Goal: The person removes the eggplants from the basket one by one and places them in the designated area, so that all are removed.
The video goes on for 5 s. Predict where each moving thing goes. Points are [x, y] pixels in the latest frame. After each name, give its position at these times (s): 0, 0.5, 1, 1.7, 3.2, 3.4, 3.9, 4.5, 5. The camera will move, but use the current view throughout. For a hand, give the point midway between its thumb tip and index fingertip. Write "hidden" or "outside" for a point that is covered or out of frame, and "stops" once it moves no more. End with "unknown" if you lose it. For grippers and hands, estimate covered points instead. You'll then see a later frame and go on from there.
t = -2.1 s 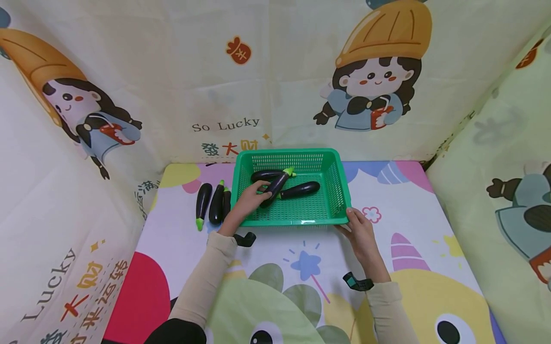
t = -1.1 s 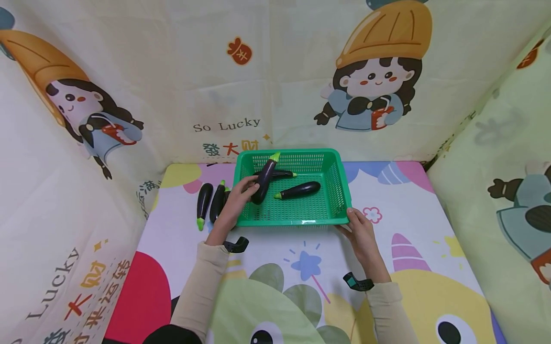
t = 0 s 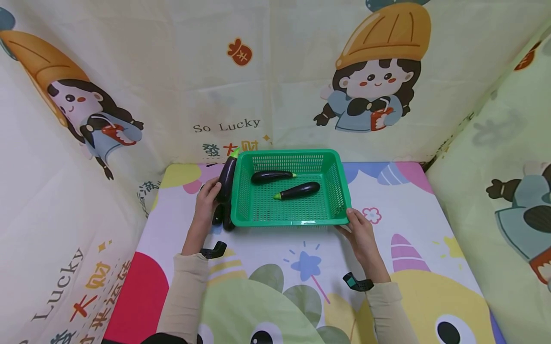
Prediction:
purple eggplant: [227, 176] [208, 183] [194, 189] [189, 197] [193, 204] stops
left hand: [218, 180] [198, 187] [184, 194] [179, 201] [179, 207] [180, 201] [197, 185] [231, 168] [257, 166]

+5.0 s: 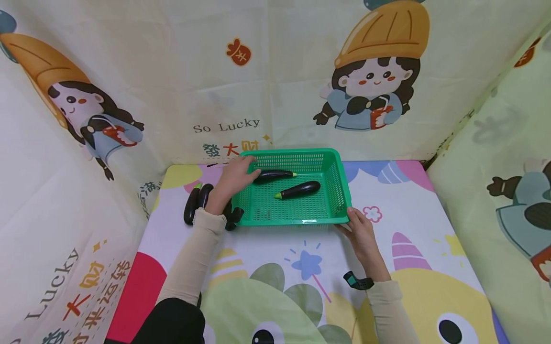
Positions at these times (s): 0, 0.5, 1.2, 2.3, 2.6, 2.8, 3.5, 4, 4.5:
purple eggplant: [273, 175] [273, 175] [276, 175] [275, 174] [273, 168] [270, 168] [262, 164] [251, 172] [238, 187]
left hand: [257, 166] [271, 164] [272, 168] [269, 175] [269, 169] [266, 167] [257, 164] [245, 173] [231, 189]

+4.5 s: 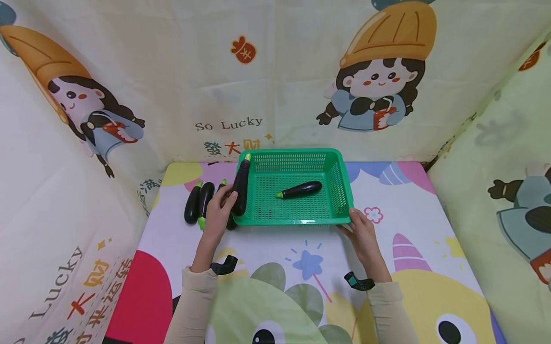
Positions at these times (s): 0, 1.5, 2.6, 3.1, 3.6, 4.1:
purple eggplant: [241, 186] [188, 208] [183, 201] stops
left hand: [234, 189] [175, 212] [170, 205] [170, 206] [168, 206] [175, 195]

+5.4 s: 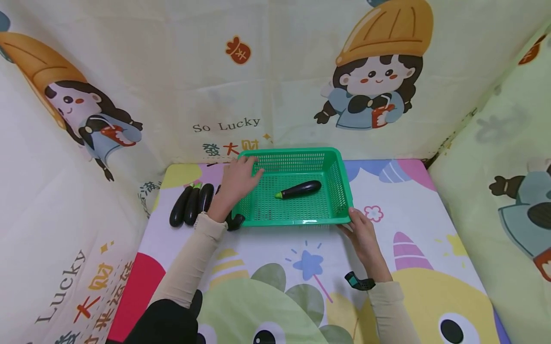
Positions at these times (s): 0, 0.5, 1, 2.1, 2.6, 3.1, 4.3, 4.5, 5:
purple eggplant: [300, 189] [300, 189] [300, 189] [295, 190] [286, 189] [274, 181] [220, 199] [215, 209] [203, 230]
left hand: [260, 165] [284, 178] [288, 190] [280, 190] [272, 181] [261, 172] [191, 188] [185, 200] [174, 224]

